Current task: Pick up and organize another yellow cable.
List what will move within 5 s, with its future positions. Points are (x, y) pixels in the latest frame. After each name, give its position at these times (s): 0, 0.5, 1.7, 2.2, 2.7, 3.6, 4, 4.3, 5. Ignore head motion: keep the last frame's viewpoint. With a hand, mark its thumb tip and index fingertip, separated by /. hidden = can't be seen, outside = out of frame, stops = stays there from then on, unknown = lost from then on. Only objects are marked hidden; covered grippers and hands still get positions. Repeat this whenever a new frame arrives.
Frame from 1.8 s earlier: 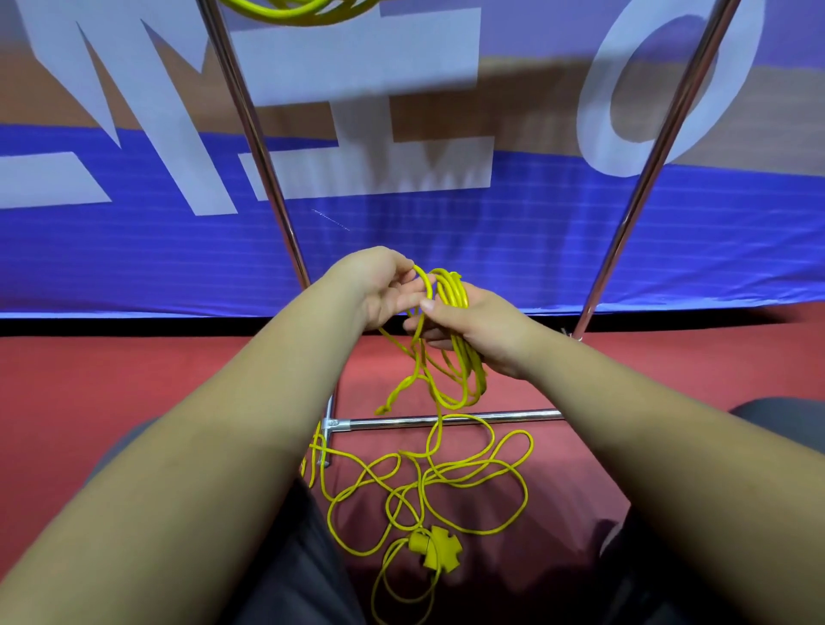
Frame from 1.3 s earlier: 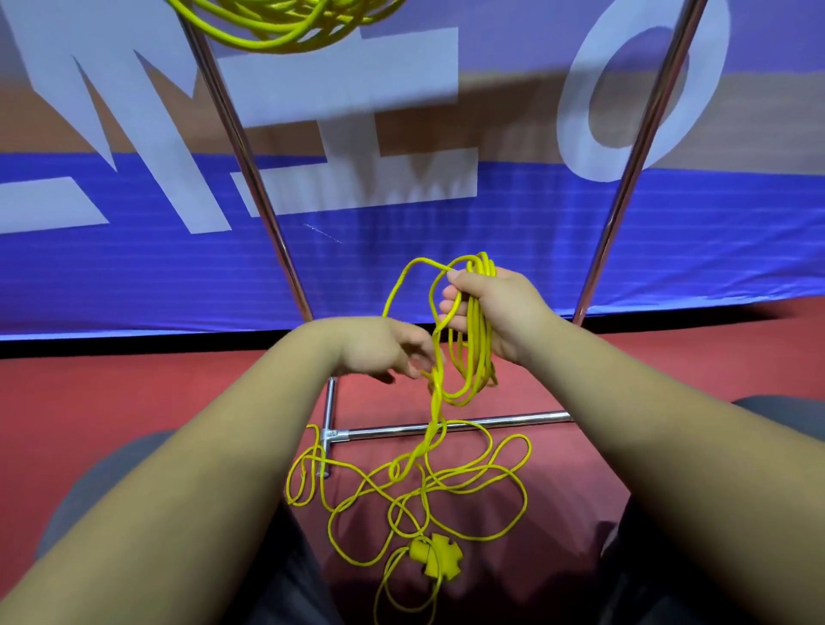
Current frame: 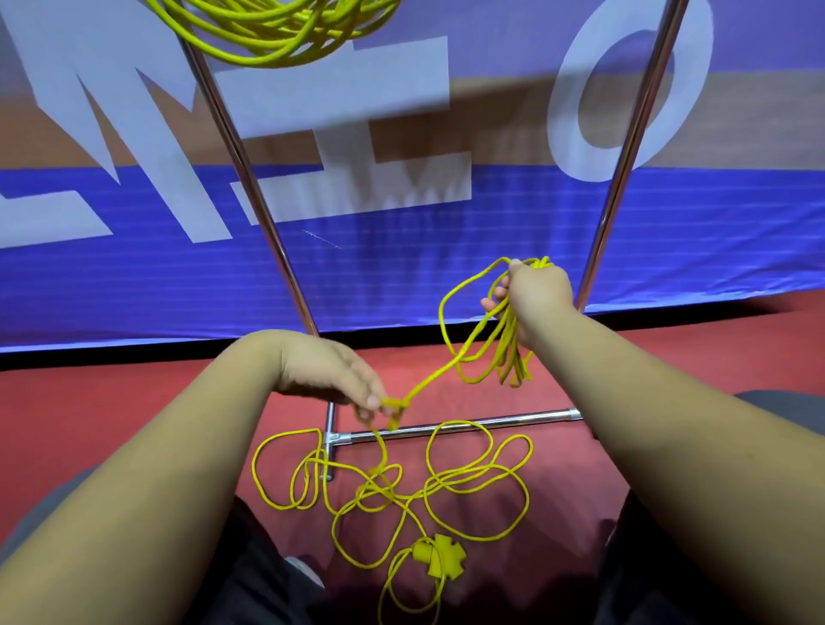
yellow extension cable with socket: (500, 335) (486, 336) (533, 345) (518, 328) (508, 328) (518, 330) (503, 328) (509, 328) (497, 338)
left hand: (378, 403)/(386, 411) (452, 427)/(424, 411) (309, 310)/(303, 305) unknown
right hand: (512, 265)/(504, 278) (503, 257)/(502, 259) (530, 298)/(526, 289) (524, 254)/(525, 272) (515, 256)/(515, 277) (548, 274)/(543, 287) (516, 260)/(514, 259) (518, 255)/(516, 256) (495, 276)/(499, 277)

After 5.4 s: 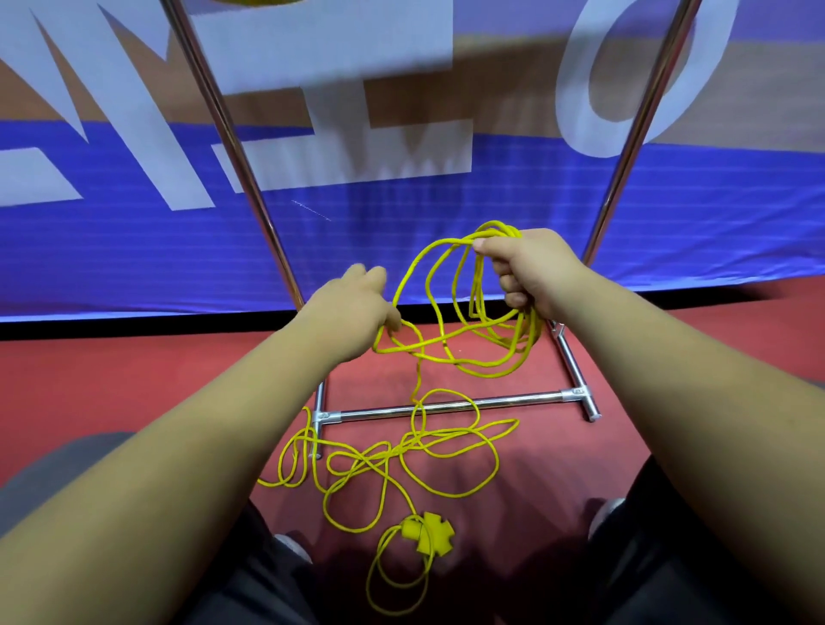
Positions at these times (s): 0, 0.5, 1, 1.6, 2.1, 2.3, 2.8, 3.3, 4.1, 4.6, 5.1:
yellow extension cable with socket: (483, 322) (475, 344) (470, 348) (466, 343) (461, 334) (471, 327) (476, 319) (476, 321) (479, 358) (487, 352) (469, 332)
left hand: (370, 317)/(399, 321) (350, 286)/(370, 273) (354, 263)/(375, 264) (405, 275)/(416, 283) (394, 277)/(388, 278) (421, 349)/(450, 345) (453, 316)/(445, 321) (443, 283)/(452, 291) (350, 234)/(370, 246) (311, 233)/(343, 244) (328, 265)/(314, 232)
right hand: (476, 246)/(497, 251) (449, 297)/(475, 295) (452, 323)/(461, 319) (444, 296)/(440, 302) (436, 273)/(435, 289) (448, 264)/(446, 274) (459, 239)/(459, 254) (466, 231)/(467, 257) (443, 285)/(446, 299) (470, 281)/(470, 280) (468, 236)/(462, 257)

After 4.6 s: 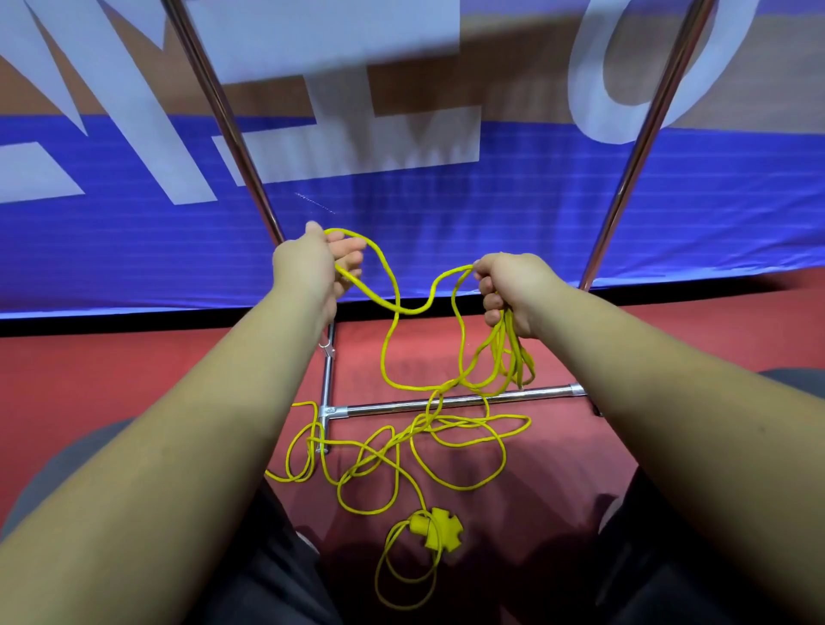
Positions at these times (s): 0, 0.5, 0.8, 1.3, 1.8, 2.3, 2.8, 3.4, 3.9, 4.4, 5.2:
yellow extension cable with socket: (496, 348) (478, 328) (478, 315) (502, 308) (495, 350) (491, 365) (500, 325) (503, 306) (500, 308) (507, 307) (527, 309)
left hand: (315, 227)/(347, 237) (332, 260)/(317, 225) (310, 214)/(325, 196) (372, 259)/(356, 286) (401, 262)/(416, 247) (456, 284)/(468, 258) (374, 377)/(383, 384) (408, 341)/(432, 337) (411, 390)/(412, 401) (350, 389)/(379, 393) (355, 274)/(373, 273)
right hand: (478, 275)/(479, 274) (477, 228)/(471, 250) (476, 236)/(470, 256) (496, 217)/(489, 237) (456, 268)/(457, 289) (445, 270)/(442, 300) (479, 247)/(494, 239) (499, 222)/(483, 221) (496, 211)/(488, 225) (514, 220)/(510, 224) (525, 232)/(519, 234)

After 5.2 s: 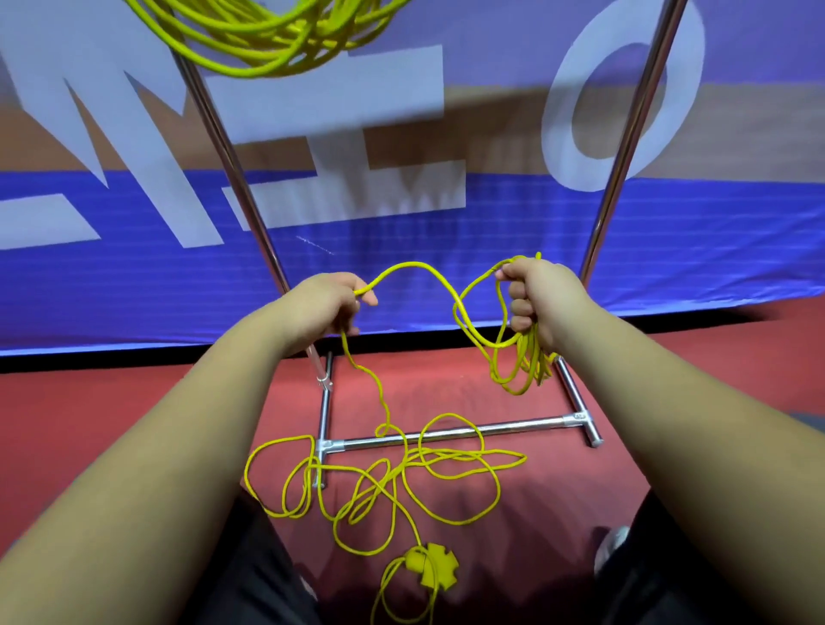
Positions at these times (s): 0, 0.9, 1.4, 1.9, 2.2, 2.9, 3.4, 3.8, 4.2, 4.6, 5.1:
yellow extension cable with socket: (509, 345) (458, 307) (480, 291) (466, 337) (481, 352) (483, 360) (485, 362) (490, 361) (473, 362) (489, 327) (499, 335)
left hand: (351, 315)/(368, 314) (375, 341)/(374, 326) (394, 389)/(398, 396) (340, 40)/(371, 24) (381, 197)/(398, 193) (406, 313)/(404, 321) (395, 286)/(417, 304) (403, 272)/(422, 283) (412, 274)/(424, 294) (443, 399)/(438, 409) (424, 343)/(391, 285)
right hand: (505, 275)/(500, 277) (465, 228)/(458, 235) (511, 202)/(498, 210) (441, 295)/(434, 308) (464, 278)/(462, 288) (462, 287)/(458, 291) (461, 296)/(465, 302) (469, 283)/(473, 298) (452, 301)/(481, 304) (486, 260)/(512, 272) (505, 249)/(499, 259)

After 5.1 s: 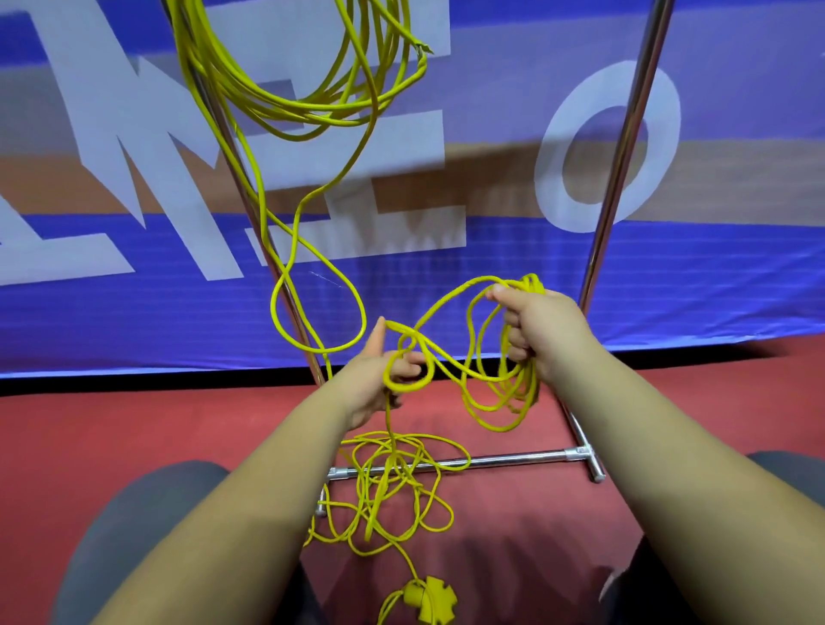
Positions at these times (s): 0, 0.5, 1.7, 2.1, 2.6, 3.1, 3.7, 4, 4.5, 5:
yellow extension cable with socket: (490, 367) (560, 374) (513, 373) (522, 369) (496, 426) (504, 448) (489, 413) (465, 422) (467, 409) (468, 390)
left hand: (419, 373)/(392, 319) (410, 415)/(406, 402) (423, 454)/(397, 470) (377, 397)/(383, 411) (415, 324)/(410, 366) (417, 365)/(442, 344) (409, 381)/(411, 390) (381, 333)/(391, 337) (441, 349)/(442, 341) (384, 367)/(389, 361)
right hand: (494, 288)/(490, 296) (554, 297)/(561, 303) (532, 291)/(519, 297) (542, 286)/(530, 291) (459, 362)/(471, 384) (458, 359)/(469, 382) (485, 359)/(465, 351) (456, 382)/(434, 388) (435, 356)/(444, 369) (468, 324)/(455, 333)

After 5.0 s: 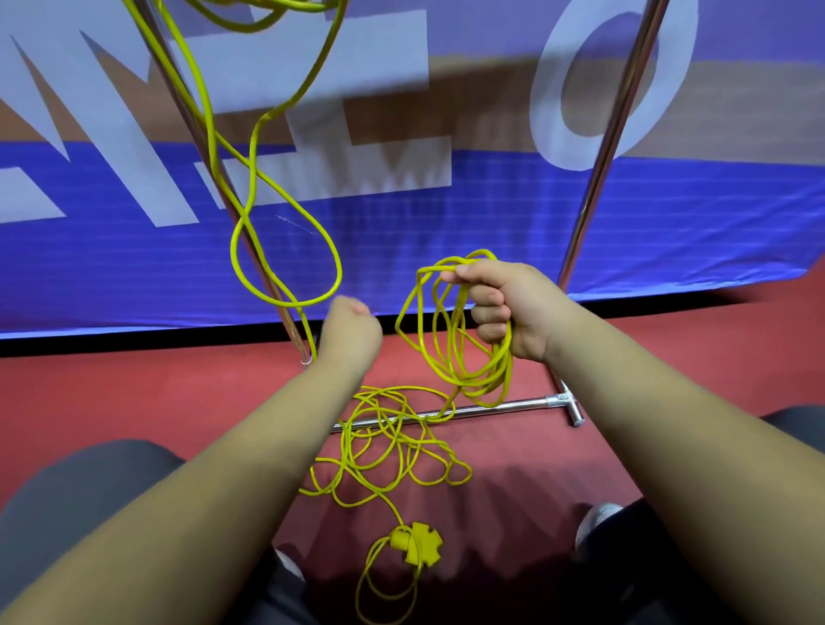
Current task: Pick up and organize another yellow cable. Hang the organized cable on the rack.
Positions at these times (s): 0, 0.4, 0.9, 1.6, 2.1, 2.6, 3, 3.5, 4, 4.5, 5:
yellow extension cable with socket: (459, 341) (482, 329) (510, 326) outside (474, 177) (458, 152) (505, 88) (482, 249) (506, 360) (494, 386) (474, 377)
left hand: (365, 319)/(370, 312) (425, 461)/(440, 462) (411, 267)/(419, 272) unknown
right hand: (459, 269)/(445, 278) (504, 245)/(475, 247) (521, 244)/(503, 251) outside outside/(483, 28) (476, 24)/(484, 36) outside (476, 146)/(493, 153) (485, 278)/(477, 287) (444, 314)/(453, 337) (468, 382)/(480, 358)

